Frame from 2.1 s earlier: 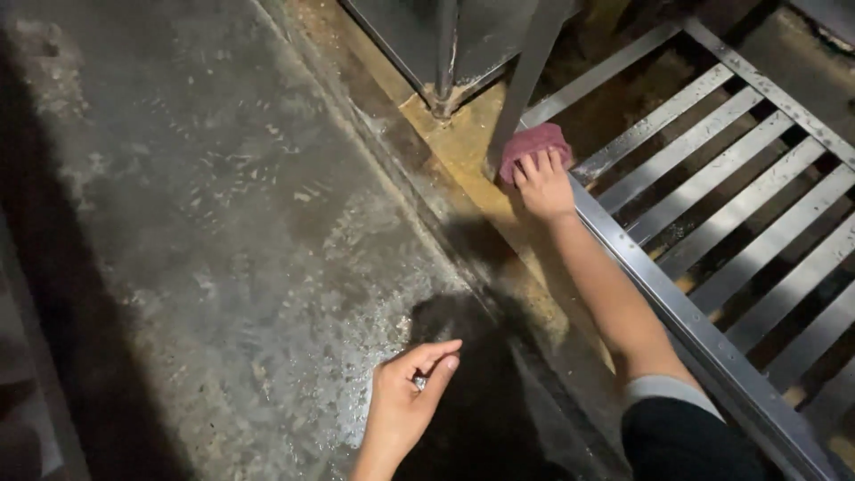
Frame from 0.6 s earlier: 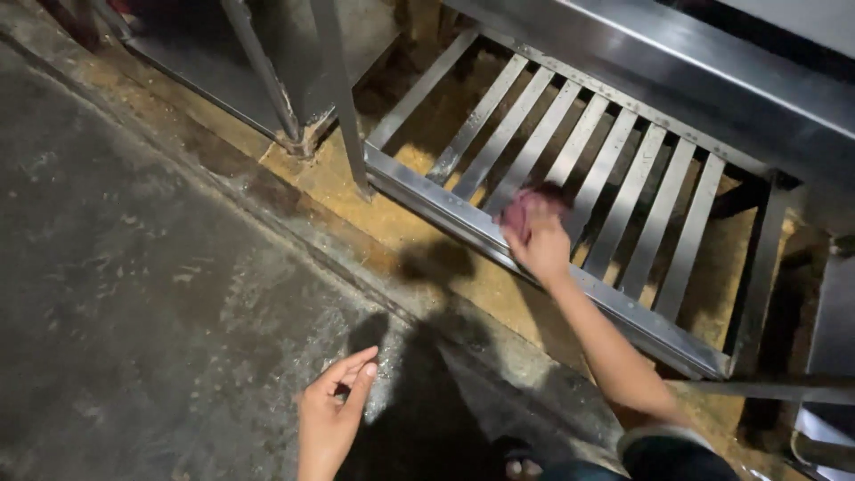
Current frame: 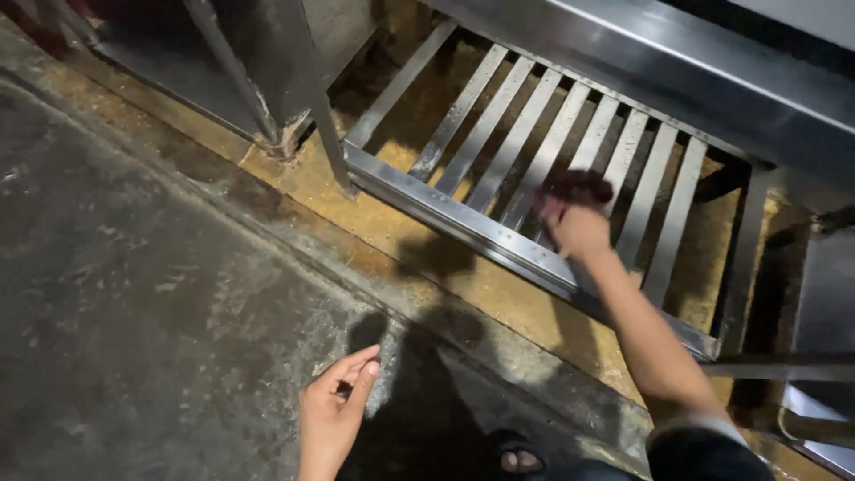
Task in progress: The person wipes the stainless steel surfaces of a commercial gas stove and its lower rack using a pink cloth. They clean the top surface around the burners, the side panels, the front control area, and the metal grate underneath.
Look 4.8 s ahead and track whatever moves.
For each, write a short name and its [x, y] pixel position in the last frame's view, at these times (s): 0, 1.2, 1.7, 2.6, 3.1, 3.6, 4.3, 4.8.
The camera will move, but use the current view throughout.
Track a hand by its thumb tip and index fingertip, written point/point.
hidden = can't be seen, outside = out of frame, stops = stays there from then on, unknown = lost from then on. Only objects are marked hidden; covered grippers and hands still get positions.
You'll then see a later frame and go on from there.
pink cloth: [574, 192] [624, 283] [611, 254] [642, 288] [440, 175] [452, 157] outside [339, 112]
left hand: [373, 365]/[377, 348] [378, 359]/[383, 342] [378, 357]/[381, 342] [377, 360]/[380, 342] [381, 360]/[387, 345] [350, 380]/[355, 364] [322, 347]/[326, 333] [313, 298]/[315, 287]
right hand: [547, 211]/[572, 189] [589, 304]/[609, 276] [610, 248]/[615, 248] [611, 311]/[608, 288] [418, 213]/[419, 178] [448, 166]/[446, 153] outside [327, 144]/[325, 133]

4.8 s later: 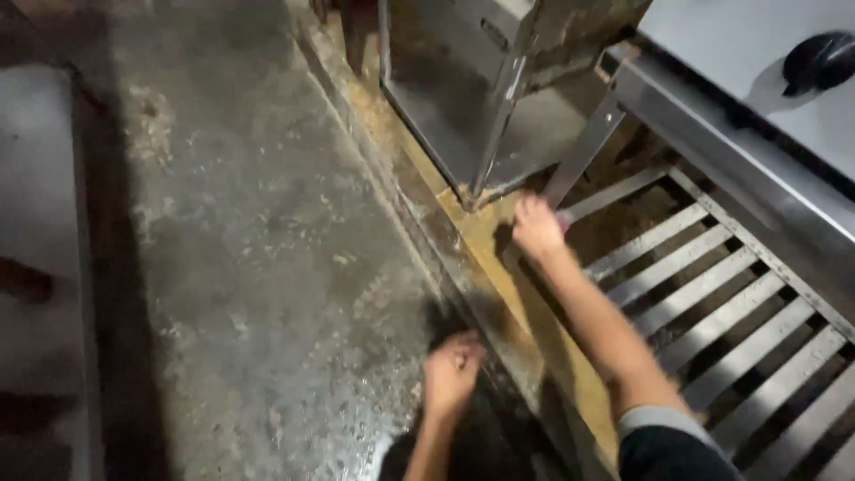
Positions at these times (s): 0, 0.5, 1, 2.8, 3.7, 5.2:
pink cloth: [545, 214] [645, 91] outside outside outside hidden
left hand: [477, 349]/[479, 341] [523, 360]/[525, 346] [571, 393]/[576, 382] [608, 406]/[610, 398] [588, 396]/[590, 379] [656, 450]/[646, 427]
right hand: [522, 231]/[525, 223] [659, 106]/[671, 74] outside outside outside unknown

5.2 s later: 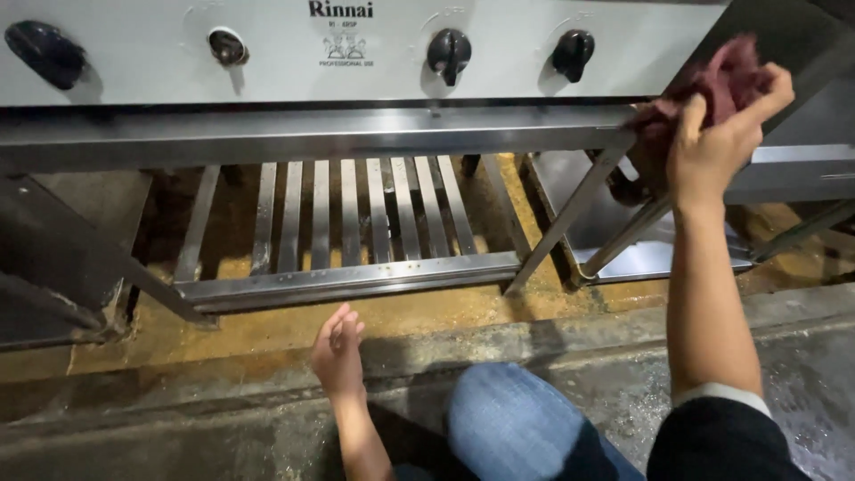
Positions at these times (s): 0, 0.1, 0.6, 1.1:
pink cloth: [711, 91] [648, 97] [551, 122] [295, 315]
left hand: [351, 316]/[347, 307] [350, 315]/[346, 307] [360, 311]/[353, 302] [285, 340]/[297, 306]
right hand: [691, 110]/[734, 75] [650, 99]/[686, 79] [531, 130]/[551, 113] [309, 331]/[297, 320]

